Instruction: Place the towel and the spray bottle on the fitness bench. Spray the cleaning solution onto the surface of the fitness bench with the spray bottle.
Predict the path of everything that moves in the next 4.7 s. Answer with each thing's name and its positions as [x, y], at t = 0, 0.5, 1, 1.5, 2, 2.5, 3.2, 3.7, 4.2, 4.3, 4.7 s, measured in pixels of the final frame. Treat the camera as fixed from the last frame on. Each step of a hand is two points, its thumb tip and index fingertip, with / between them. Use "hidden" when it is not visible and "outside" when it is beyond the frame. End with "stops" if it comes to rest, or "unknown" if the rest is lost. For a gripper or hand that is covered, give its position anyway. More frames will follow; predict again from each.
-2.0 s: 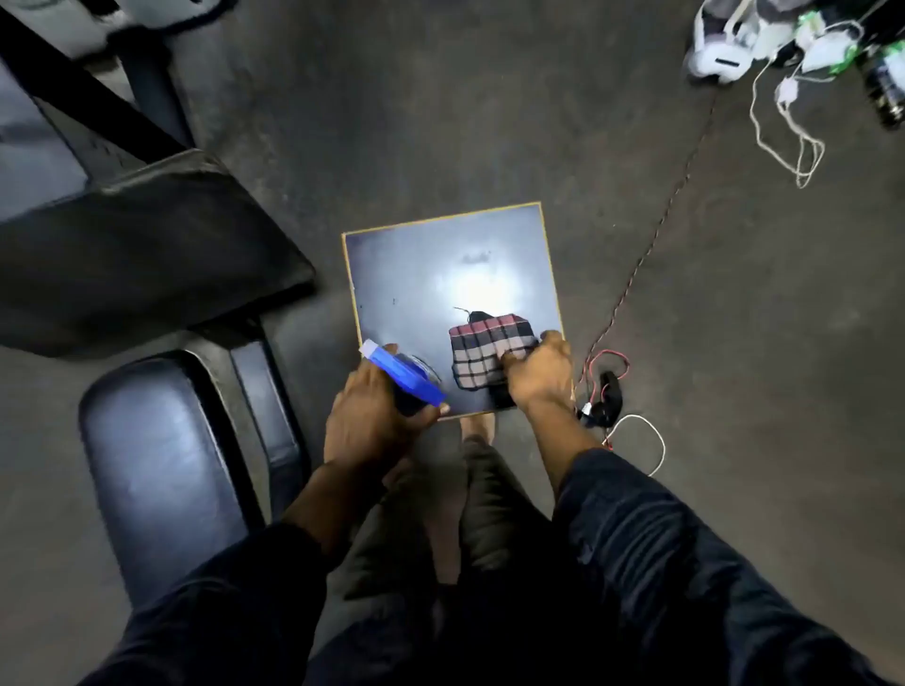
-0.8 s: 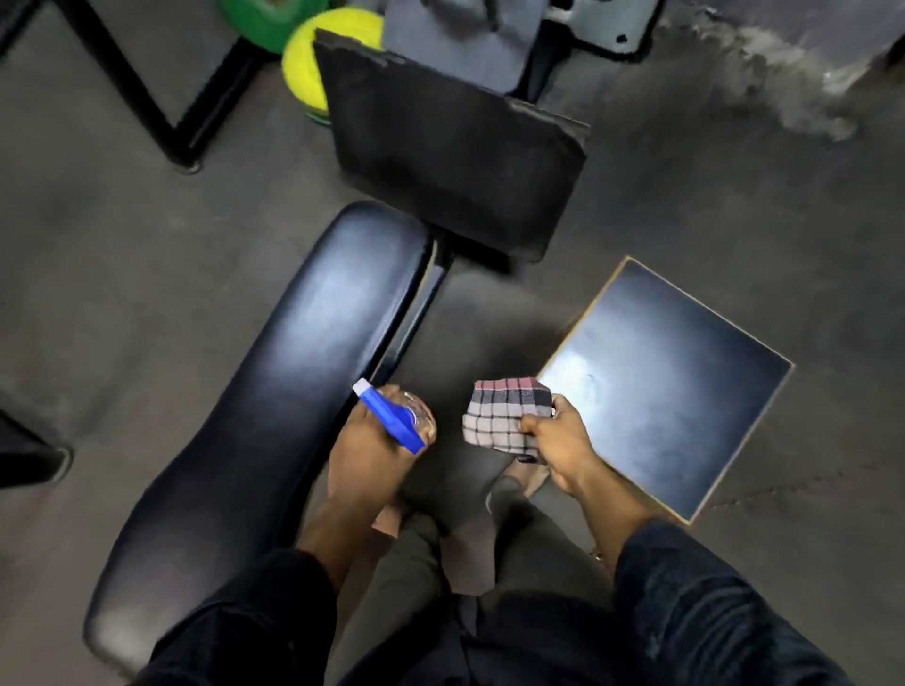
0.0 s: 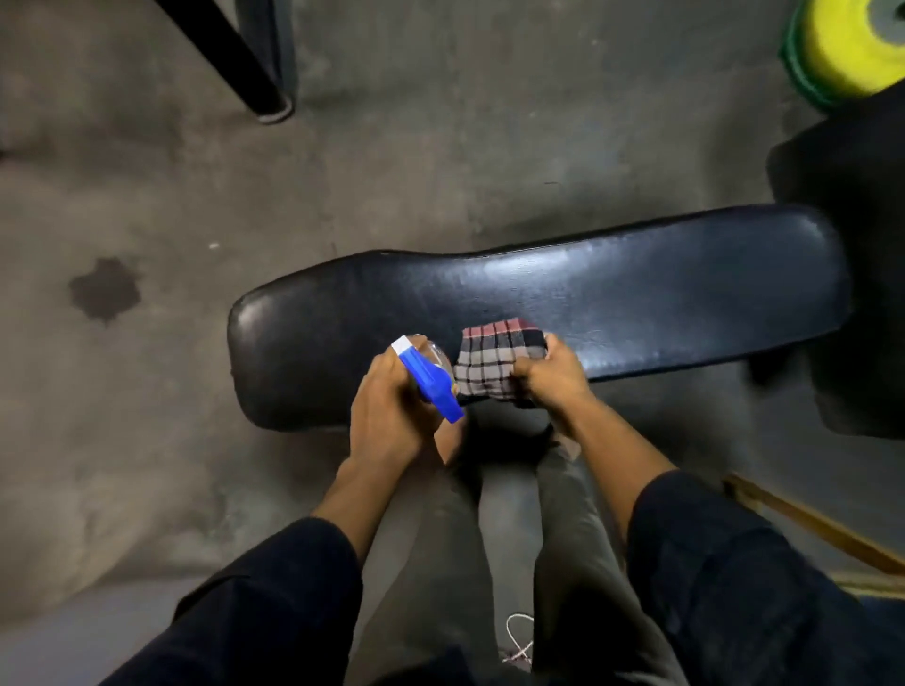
plaid towel: [499, 361] [480, 328] stops
clear spray bottle with blue trigger head: [430, 376] [436, 392] [556, 376] [697, 357] [754, 383] [755, 374] [712, 386] [661, 415] [615, 421] [616, 422] [649, 427]
left hand: [443, 396]/[433, 368] [463, 389]/[438, 374] [567, 386]/[552, 372] [709, 396]/[695, 394] [671, 336]/[672, 300] [687, 295]/[690, 263] [687, 292]/[692, 263] [610, 289]/[604, 262] [552, 308]/[547, 274] [554, 308]/[547, 273] [572, 317]/[566, 282]
right hand: [516, 370]/[515, 349] [515, 322]/[516, 293] [618, 387]/[596, 313] [703, 362]/[715, 324] [755, 350]/[753, 356] [763, 338]/[758, 354] [707, 354]/[704, 369] [652, 388]/[654, 404] [599, 396]/[604, 412] [601, 399]/[606, 413] [637, 394]/[641, 406]

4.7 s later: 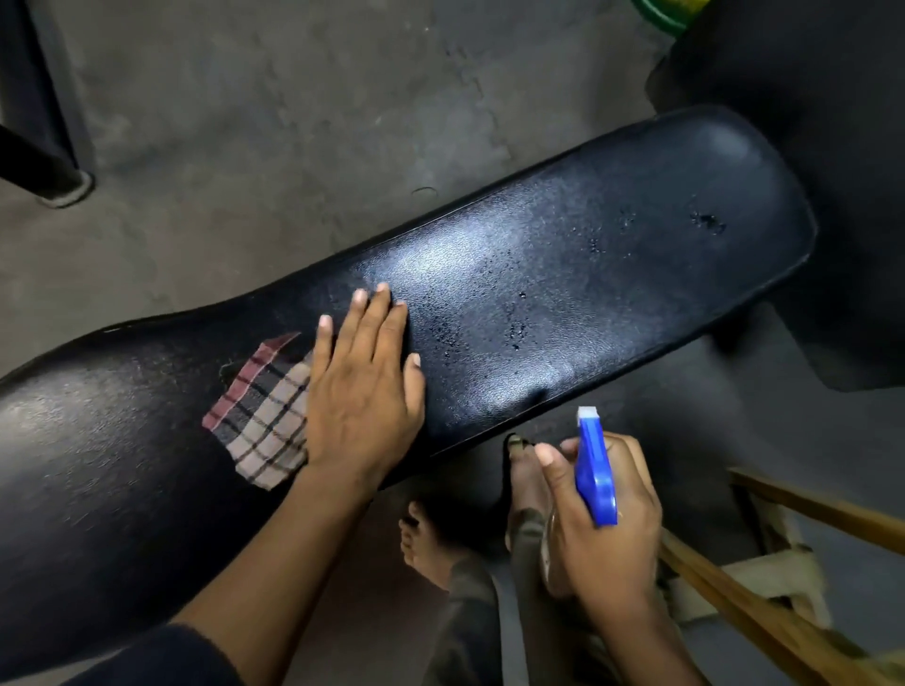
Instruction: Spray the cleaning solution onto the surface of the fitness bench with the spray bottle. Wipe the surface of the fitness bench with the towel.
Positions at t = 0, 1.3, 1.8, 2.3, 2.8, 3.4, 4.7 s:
plaid towel: [264, 413] [264, 413] [312, 454] [303, 517] [318, 487] [466, 445] [739, 124]
clear spray bottle with blue trigger head: [587, 495] [484, 463] [393, 387] [279, 292] [308, 272] [268, 348] [268, 348]
left hand: [411, 352]/[391, 299] [343, 396]/[309, 335] [309, 434]/[269, 409] [305, 513]/[274, 493] [318, 465]/[297, 450] [447, 431]/[450, 412] [624, 191]/[622, 143]
right hand: [545, 449]/[563, 463] [401, 455]/[435, 444] unknown

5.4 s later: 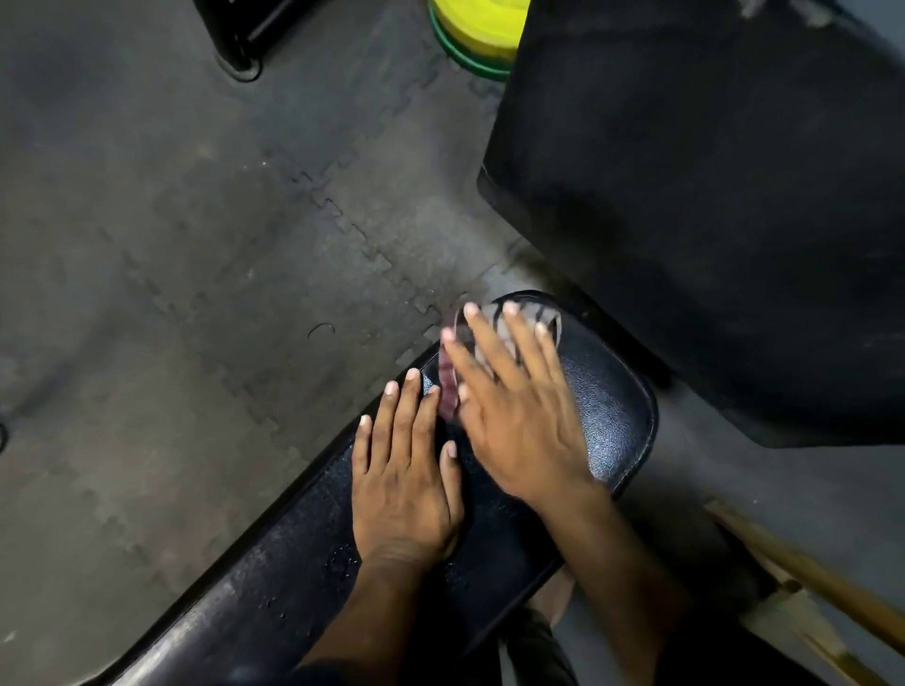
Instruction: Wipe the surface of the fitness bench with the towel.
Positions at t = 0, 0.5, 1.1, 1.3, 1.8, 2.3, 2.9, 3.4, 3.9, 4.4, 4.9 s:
plaid towel: [495, 347] [517, 335] [575, 426] [598, 483] [534, 559] [468, 608] [402, 573] [346, 497] [326, 499] [377, 516] [419, 524]
left hand: [442, 444]/[423, 387] [444, 444]/[427, 384] [443, 443]/[426, 384] [444, 442]/[427, 385] [442, 444]/[429, 390] [340, 583]/[327, 529] [317, 583]/[289, 536] [320, 583]/[294, 532] [321, 581]/[298, 530] [320, 582]/[296, 530] [315, 585]/[291, 535]
right hand: [469, 386]/[460, 326] [480, 366]/[477, 307] [530, 472]/[532, 399] [576, 532]/[558, 458] [506, 605]/[490, 538] [444, 652]/[415, 592] [383, 626]/[355, 559] [326, 551]/[304, 485] [311, 548]/[288, 493] [356, 562]/[331, 498] [386, 565]/[372, 499]

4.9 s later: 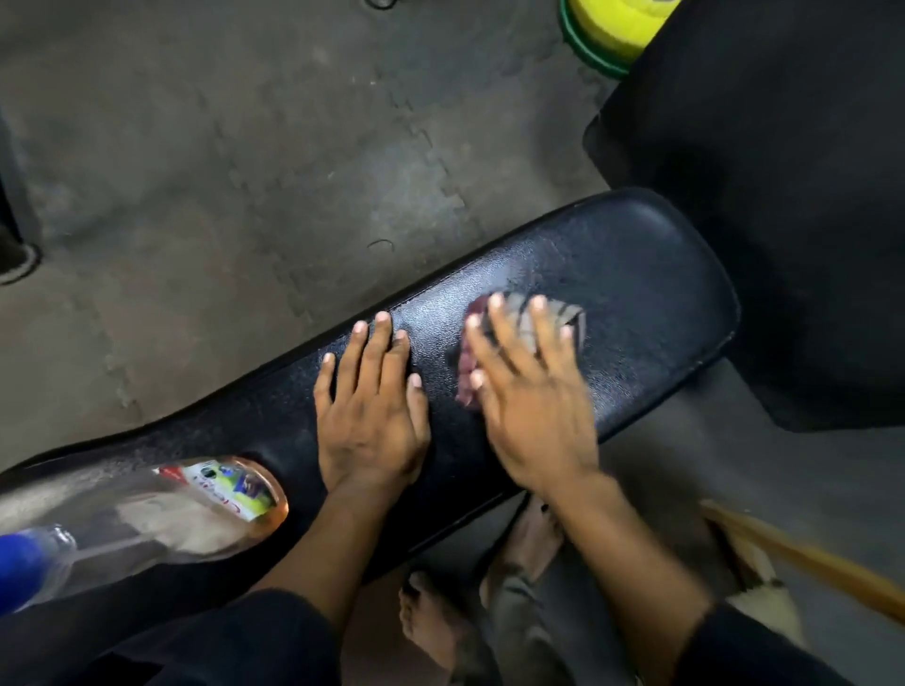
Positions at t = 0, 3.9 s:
plaid towel: [520, 342] [380, 457]
left hand: [410, 373]/[393, 329] [198, 489]/[163, 450]
right hand: [481, 371]/[479, 314] [358, 502]/[353, 440]

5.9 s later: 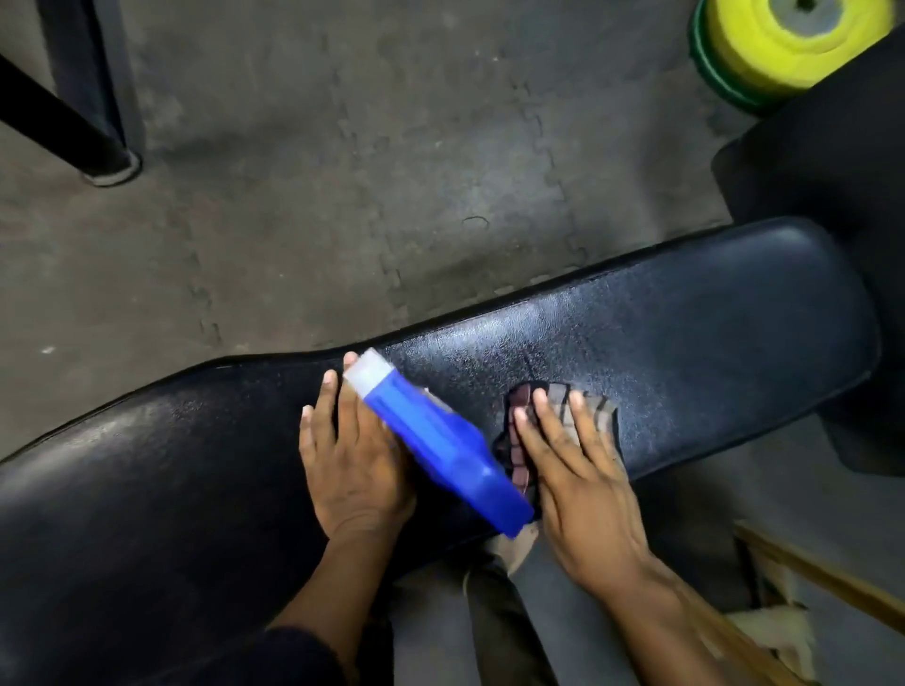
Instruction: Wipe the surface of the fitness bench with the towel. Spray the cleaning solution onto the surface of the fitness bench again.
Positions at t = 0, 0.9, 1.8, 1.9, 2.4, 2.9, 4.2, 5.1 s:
plaid towel: [560, 431] [523, 457] stops
clear spray bottle with blue trigger head: [438, 438] [431, 403] [381, 659] [378, 658] [272, 657] outside [470, 635] [712, 337]
left hand: [383, 420]/[355, 369] [272, 527]/[274, 471] [251, 539]/[255, 483] [238, 543]/[237, 489] [132, 609]/[122, 555] [46, 655]/[15, 610] [337, 552]/[330, 490] [521, 440]/[515, 389]
right hand: [550, 475]/[531, 404] [337, 397]/[321, 326] [314, 618]/[344, 616] [296, 642]/[347, 605] [133, 659]/[186, 668] outside [400, 664]/[425, 617] [737, 372]/[800, 350]

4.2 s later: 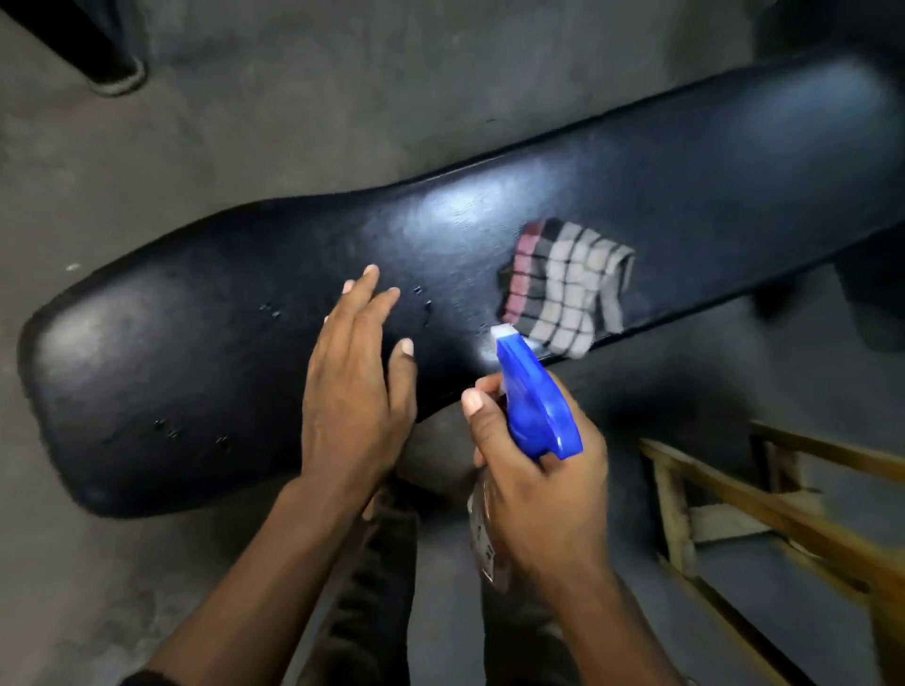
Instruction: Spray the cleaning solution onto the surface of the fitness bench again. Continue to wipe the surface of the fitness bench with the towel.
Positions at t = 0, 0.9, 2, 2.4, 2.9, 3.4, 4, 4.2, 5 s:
plaid towel: [566, 286] [566, 286] [557, 275] [444, 279] [439, 193] [459, 183] [412, 176] [329, 200] [354, 305]
clear spray bottle with blue trigger head: [519, 453] [755, 167] [730, 208] [730, 208] [730, 208] [730, 208] [730, 208] hidden hidden
left hand: [399, 344]/[389, 290] [575, 250]/[568, 204] [509, 260]/[501, 221] [309, 267]/[278, 220] [286, 273]/[258, 231] [288, 276]/[260, 230] [287, 282]/[263, 236] [287, 283]/[267, 235] [94, 351]/[61, 315]
right hand: [479, 391]/[491, 382] [827, 90]/outside [577, 292]/[590, 241] [407, 307]/[401, 239] [370, 210]/[379, 157] [381, 181]/[398, 146] [337, 159]/[350, 152] [271, 198]/[267, 173] [297, 343]/[280, 290]

